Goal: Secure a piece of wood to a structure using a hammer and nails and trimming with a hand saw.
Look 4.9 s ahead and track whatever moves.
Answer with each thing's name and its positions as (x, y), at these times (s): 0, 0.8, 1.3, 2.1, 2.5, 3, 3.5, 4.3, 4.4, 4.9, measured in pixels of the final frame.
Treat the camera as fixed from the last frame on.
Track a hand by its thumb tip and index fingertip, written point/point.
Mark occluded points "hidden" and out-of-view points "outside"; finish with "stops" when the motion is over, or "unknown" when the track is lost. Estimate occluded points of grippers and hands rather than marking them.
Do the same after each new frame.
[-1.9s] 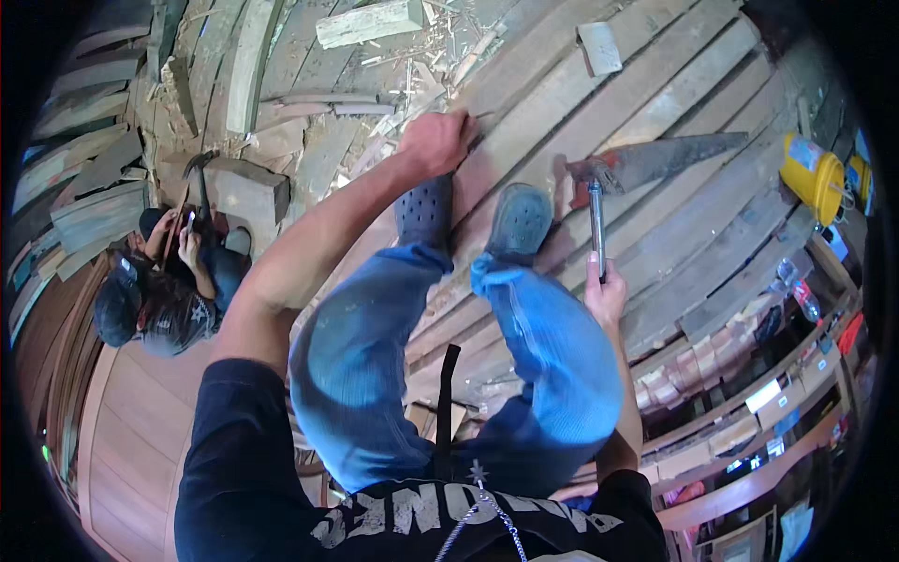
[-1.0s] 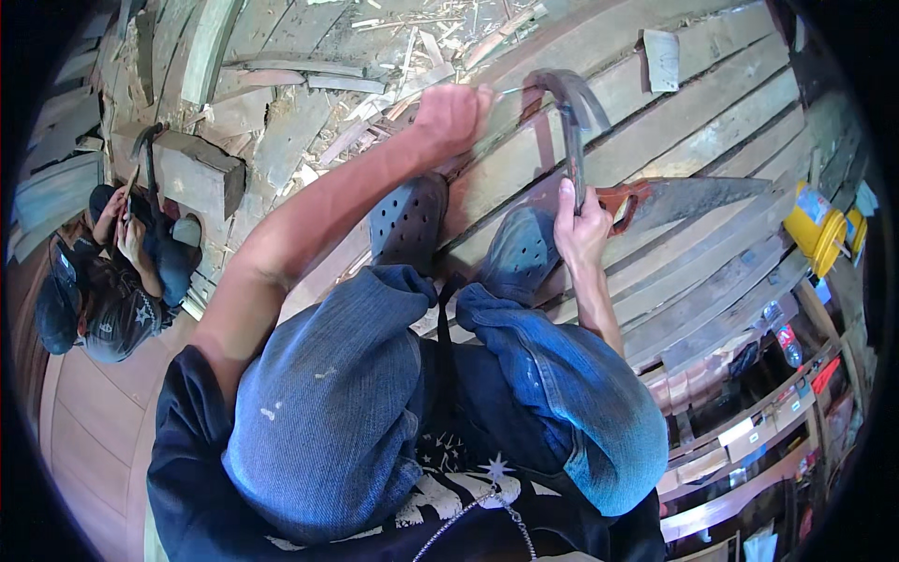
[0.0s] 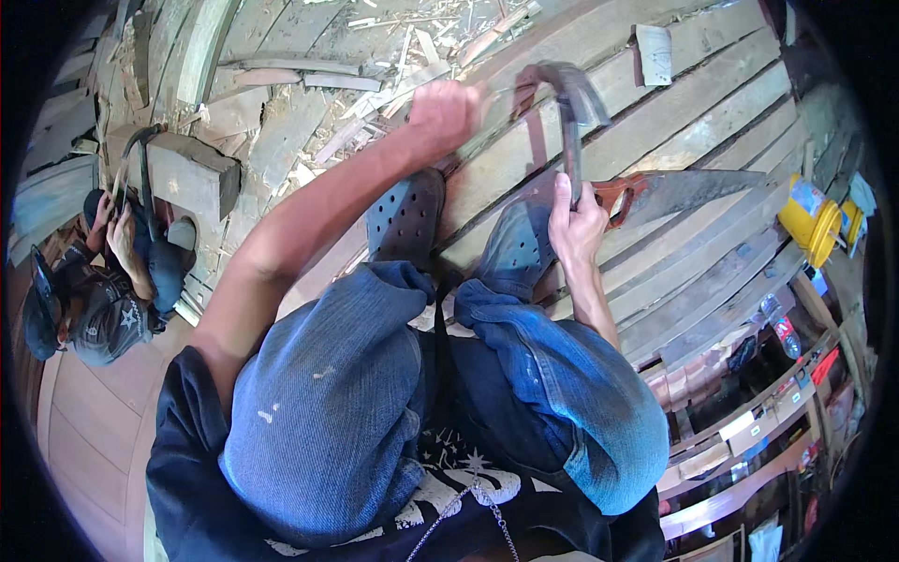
claw hammer: (572, 149) (562, 152) (564, 151) (577, 155) (600, 155) (644, 167) (656, 166) (650, 191) (651, 195) (599, 169)
long metal nail: (497, 91) (495, 92) (498, 93) (504, 91) (512, 89) (550, 128) (604, 132) (636, 185) (628, 171) (492, 106)
left hand: (496, 102)/(484, 91) (496, 97)/(477, 97) (500, 97)/(482, 90) (496, 101)/(479, 90) (501, 96)/(483, 89) (533, 133)/(515, 151) (556, 143)/(564, 161) (588, 201)/(582, 234) (588, 183)/(581, 222) (476, 111)/(473, 106)
right hand: (563, 175)/(565, 189) (556, 181)/(559, 195) (557, 180)/(561, 197) (566, 180)/(566, 198) (581, 185)/(575, 198) (615, 198)/(597, 203) (610, 201)/(599, 208) (612, 211)/(599, 228) (614, 214)/(603, 230) (591, 195)/(577, 224)

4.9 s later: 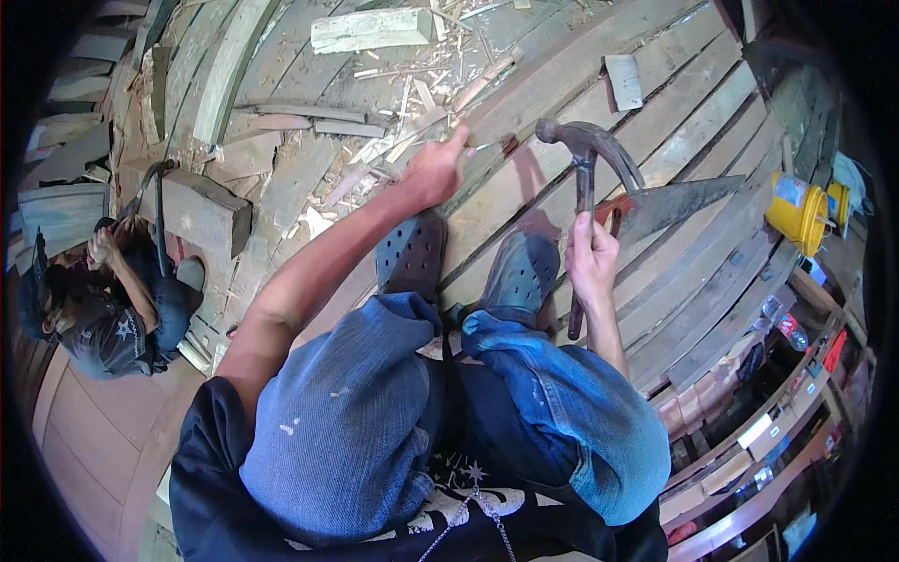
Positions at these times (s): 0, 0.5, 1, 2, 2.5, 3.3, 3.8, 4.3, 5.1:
claw hammer: (584, 191) (549, 187) (538, 179) (528, 184) (551, 177) (568, 177) (527, 183) (556, 172) (533, 179)
long metal nail: (485, 146) (476, 147) (469, 148) (461, 150) (471, 144) (478, 144) (459, 152) (473, 143) (461, 147)
left hand: (471, 151)/(468, 148) (460, 157)/(459, 144) (465, 152)/(456, 139) (459, 150)/(448, 140) (463, 146)/(446, 128) (468, 150)/(451, 138) (458, 152)/(443, 132) (462, 152)/(454, 141) (458, 148)/(440, 138)
right hand: (580, 215)/(570, 246) (548, 208)/(549, 239) (539, 198)/(537, 234) (527, 203)/(537, 231) (546, 201)/(542, 234) (557, 196)/(546, 227) (530, 201)/(536, 234) (548, 194)/(539, 227) (533, 199)/(537, 229)

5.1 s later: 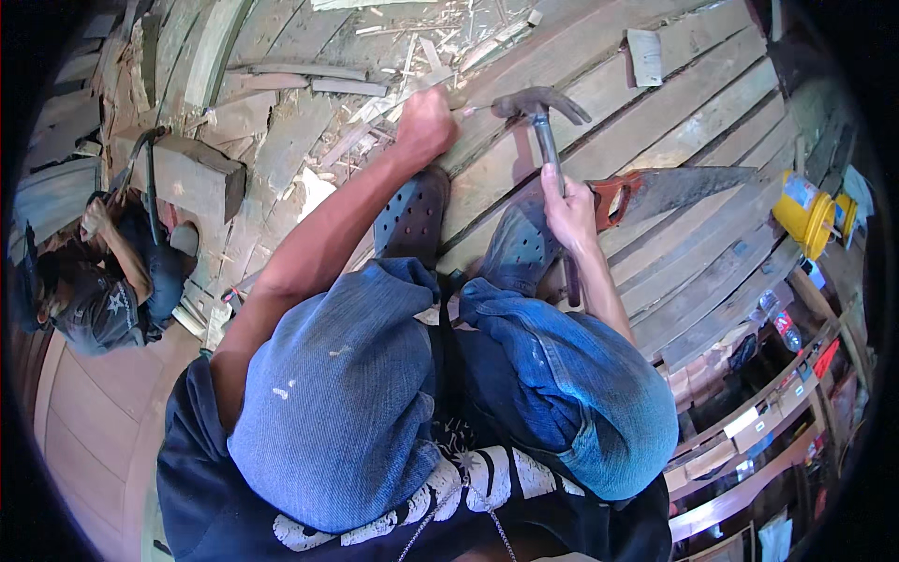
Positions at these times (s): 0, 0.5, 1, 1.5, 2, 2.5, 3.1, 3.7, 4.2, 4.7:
claw hammer: (548, 149) (636, 170) (696, 206) (659, 210) (666, 197) (573, 135) (570, 163) stops
hand saw with red handle: (666, 190) (666, 190) (666, 190) (666, 190) (666, 190) (666, 190) (666, 190) (680, 198) (753, 165) outside
long metal nail: (473, 108) (493, 102) (525, 93) (528, 82) (551, 90) (512, 114) (489, 105) (475, 100) outside hidden
left hand: (470, 109)/(452, 98) (457, 100)/(451, 97) (498, 75)/(489, 116) (505, 65)/(496, 117) (543, 61)/(553, 125) (508, 99)/(511, 117) (476, 122)/(476, 114) (471, 108)/(467, 97) (281, 8)/(307, 6) (173, 60)/(194, 55)
right hand: (546, 168)/(548, 199) (628, 187)/(614, 216) (672, 246)/(641, 253) (650, 250)/(620, 255) (655, 229)/(628, 248) (564, 158)/(569, 174) (599, 167)/(615, 177) (630, 187)/(630, 202) (665, 164)/(660, 166) (585, 110)/(590, 133)

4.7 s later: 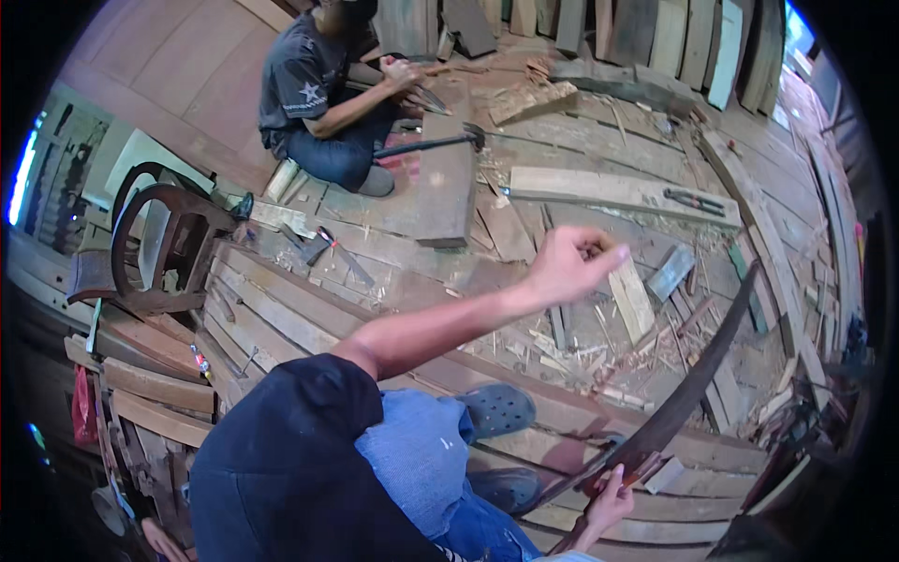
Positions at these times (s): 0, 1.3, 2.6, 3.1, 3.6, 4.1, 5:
hand saw with red handle: (688, 393) (637, 379) (631, 375) (624, 380) (643, 428) (646, 469) (603, 423)
long metal nail: hidden (561, 168) (572, 175) (578, 184) (620, 372) (623, 422) (579, 406)
left hand: (623, 255)/(617, 259) (557, 182)/(563, 199) (562, 179)/(562, 210) (570, 192)/(568, 220) (611, 373)/(610, 366) (621, 423)/(626, 418) (574, 408)/(577, 399)
right hand: (620, 468)/(607, 479) (585, 463)/(576, 481) (578, 465)/(572, 481) (574, 467)/(570, 486) (573, 494)/(557, 507) (563, 526)/(545, 534) (547, 480)/(526, 488)

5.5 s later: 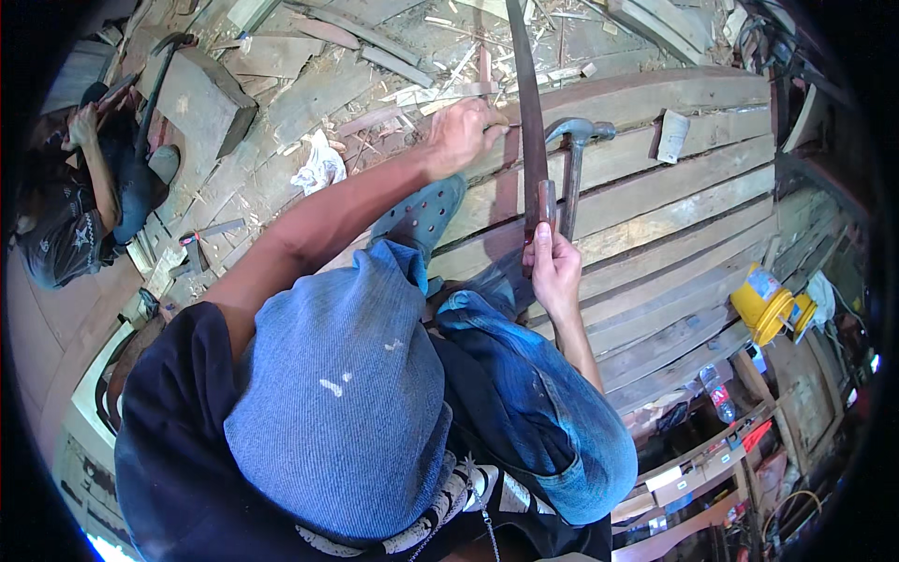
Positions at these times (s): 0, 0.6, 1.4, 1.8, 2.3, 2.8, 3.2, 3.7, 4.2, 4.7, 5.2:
right hand: (544, 224)/(530, 252) (546, 228)/(533, 261) (543, 241)/(533, 269) (546, 240)/(536, 271) (545, 226)/(536, 260) stops

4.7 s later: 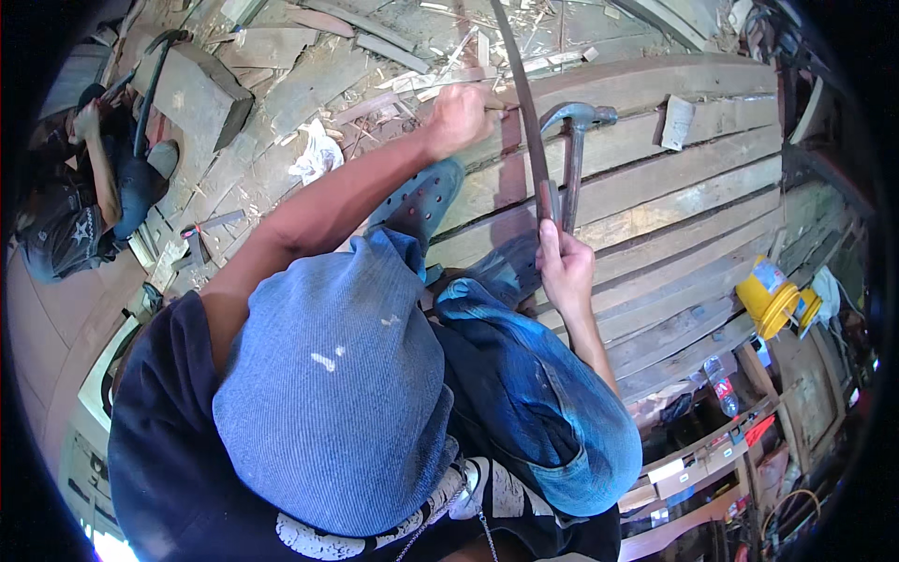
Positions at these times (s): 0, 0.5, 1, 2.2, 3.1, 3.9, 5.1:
hand saw with red handle: (530, 119) (535, 121) (529, 117) (541, 137) (557, 147) (703, 153) (692, 94)
long metal nail: (507, 107) (513, 108) (509, 107) (513, 108) (518, 110) (660, 152) (716, 207)
left hand: (497, 115)/(495, 107) (499, 112)/(498, 100) (496, 110)/(494, 101) (500, 120)/(507, 107) (499, 121)/(510, 112) (583, 128)/(632, 114) (570, 164)/(673, 159)
right hand: (544, 222)/(539, 254) (545, 221)/(542, 254) (544, 220)/(541, 252) (559, 234)/(551, 267) (560, 270)/(568, 296) (617, 301)/(619, 321) (620, 286)/(609, 295)

